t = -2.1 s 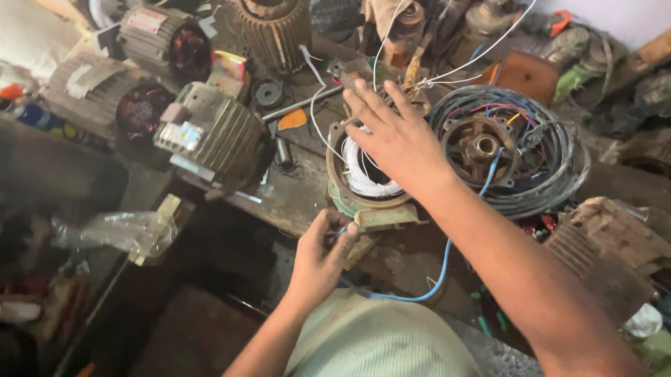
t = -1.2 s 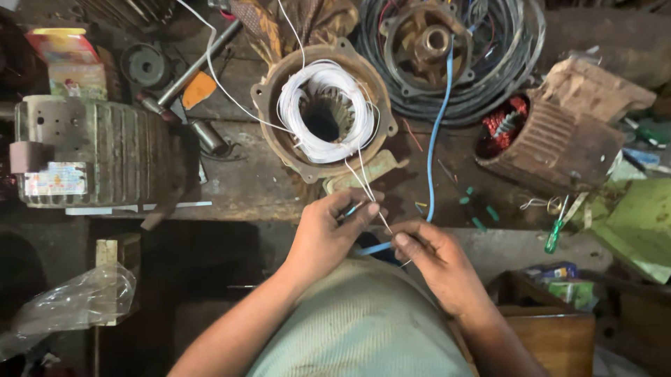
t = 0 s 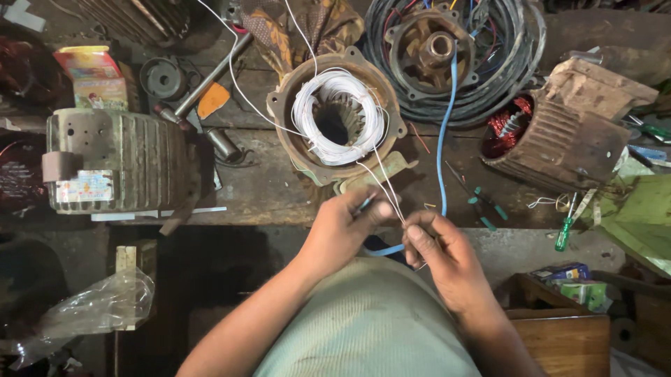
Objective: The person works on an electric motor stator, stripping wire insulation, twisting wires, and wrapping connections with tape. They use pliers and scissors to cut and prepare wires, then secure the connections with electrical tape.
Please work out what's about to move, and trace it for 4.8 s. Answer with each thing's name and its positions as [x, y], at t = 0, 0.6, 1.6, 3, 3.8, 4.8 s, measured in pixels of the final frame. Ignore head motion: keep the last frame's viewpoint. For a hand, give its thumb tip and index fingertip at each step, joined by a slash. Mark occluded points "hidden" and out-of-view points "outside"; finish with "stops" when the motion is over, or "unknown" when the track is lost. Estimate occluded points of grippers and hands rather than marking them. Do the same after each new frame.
blue cable: [443, 204] [440, 208] [436, 208] [433, 214] [436, 217] [425, 192]
left hand: [389, 207]/[392, 200] [383, 215]/[382, 206] [387, 193]/[385, 192] [373, 222]/[367, 217] [382, 223]/[382, 215] [386, 222]/[382, 210]
right hand: [412, 232]/[403, 230] [406, 233]/[394, 231] [406, 233]/[399, 226] [394, 236]/[389, 229] [393, 244]/[394, 230] [406, 202]/[405, 210]

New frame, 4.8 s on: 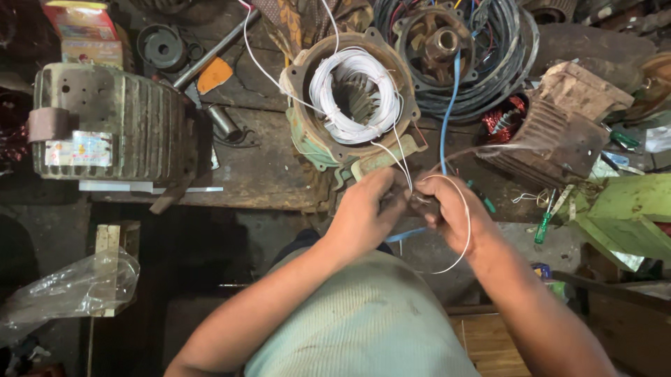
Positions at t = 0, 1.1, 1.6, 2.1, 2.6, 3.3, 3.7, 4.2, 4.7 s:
blue cable: [443, 170] [447, 185] [446, 174] [448, 180] [449, 186] [440, 177] [434, 184] [450, 184] [451, 180]
right hand: [418, 183]/[415, 192] [422, 203]/[417, 207] [413, 207]/[418, 188] [429, 192]/[414, 215] [420, 203]/[416, 204] [417, 228]/[405, 208] [576, 190]/[535, 207] [427, 208]/[457, 201] [419, 204]/[421, 193]

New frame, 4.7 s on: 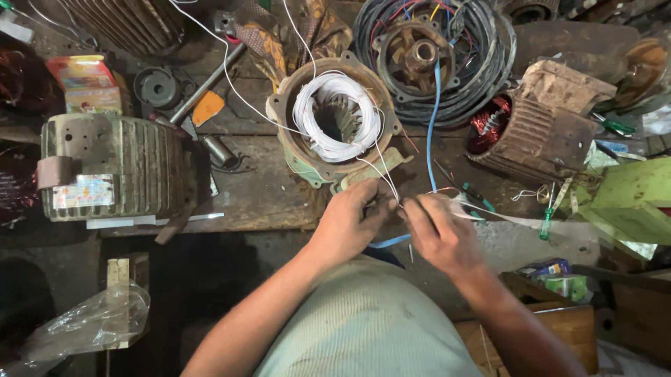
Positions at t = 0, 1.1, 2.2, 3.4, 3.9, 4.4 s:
right hand: [408, 214]/[408, 203] [405, 228]/[416, 212] [413, 206]/[409, 229] [412, 217]/[418, 204] [398, 254]/[405, 236] [398, 228]/[397, 218]

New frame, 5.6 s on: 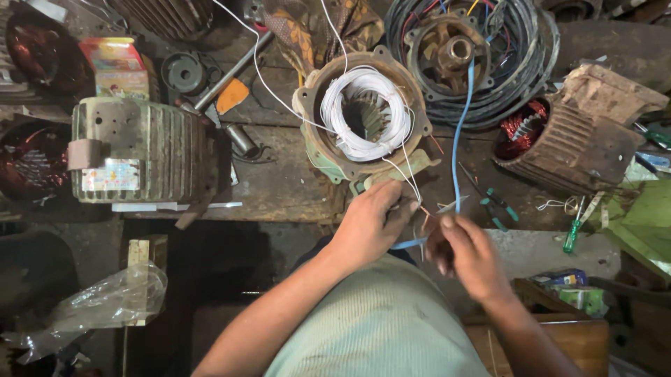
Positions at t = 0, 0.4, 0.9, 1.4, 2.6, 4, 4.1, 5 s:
pair of white stator lead wires: [421, 206] [422, 208] [425, 208] [425, 206] [410, 203] [406, 211] stops
blue cable: [458, 199] [458, 201] [458, 198] [455, 188] [464, 195] [446, 190] stops
green-handled scissors: [488, 197] [488, 197] [488, 197] [488, 197] [488, 197] [488, 197] [485, 194] [453, 224]
left hand: [413, 209]/[408, 202] [413, 210]/[408, 203] [415, 211]/[408, 202] [415, 211]/[409, 201] [417, 204]/[408, 198] [355, 207]/[323, 202] [374, 204]/[345, 192] [524, 263]/[507, 225]
right hand: [438, 229]/[437, 231] [440, 218]/[426, 236] [430, 219]/[435, 226] [433, 219]/[430, 221] [492, 234]/[501, 219] [543, 179]/[541, 169] [510, 200]/[500, 185] [565, 203]/[562, 177]

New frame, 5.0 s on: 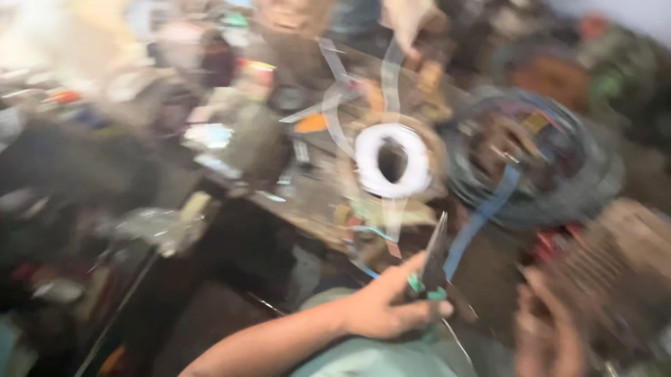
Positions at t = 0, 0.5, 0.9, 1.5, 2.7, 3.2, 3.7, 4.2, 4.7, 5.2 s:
green-handled scissors: [428, 281] [250, 207] [289, 184] hidden hidden hidden [355, 242] [332, 262] [341, 253] [343, 253]
red-handled pliers: hidden hidden hidden hidden hidden outside outside [456, 334] [400, 312] [400, 318]
brown and yellow patterned cloth: [396, 92] [396, 92] [396, 92] [403, 91] hidden hidden [323, 137] stops
left hand: [449, 312]/[454, 280] [240, 207]/[240, 194] [282, 173]/[284, 172] [398, 93]/[412, 74] unknown
right hand: [535, 301]/[541, 276] [478, 238]/[492, 235] [496, 290]/[514, 295] [470, 338]/[483, 340] outside unknown

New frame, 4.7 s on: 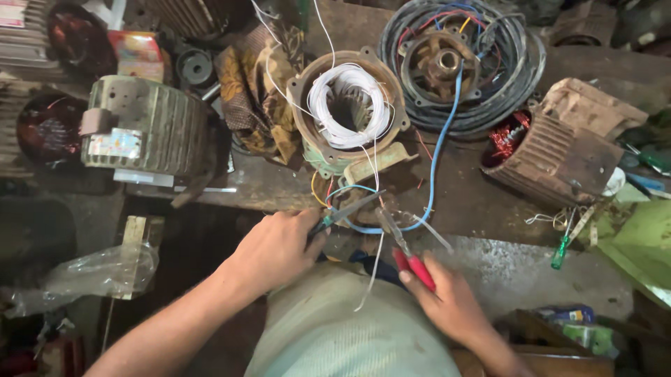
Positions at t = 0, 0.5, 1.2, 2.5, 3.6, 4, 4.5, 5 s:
pair of white stator lead wires: [381, 200] [381, 203] [390, 200] [389, 196] [400, 197] [389, 224] [380, 220] [377, 215]
green-handled scissors: [328, 220] [328, 216] [329, 211] [338, 213] [425, 190] [470, 204] [409, 225] [394, 215]
red-handled pliers: [405, 251] [405, 255] [414, 244] [419, 246] [473, 208] [493, 194] stops
left hand: [324, 235]/[312, 228] [323, 230]/[314, 214] [327, 224]/[308, 214] [337, 225]/[322, 211] [420, 237]/[396, 216] [401, 229]/[390, 216] [377, 239]/[371, 227] [373, 240]/[371, 223]
right hand: [406, 275]/[419, 267] [399, 293]/[410, 252] [409, 270]/[428, 233] [412, 262]/[433, 260] [501, 196]/[469, 175] [472, 220]/[454, 197] [425, 233]/[399, 209] [418, 221]/[393, 205]

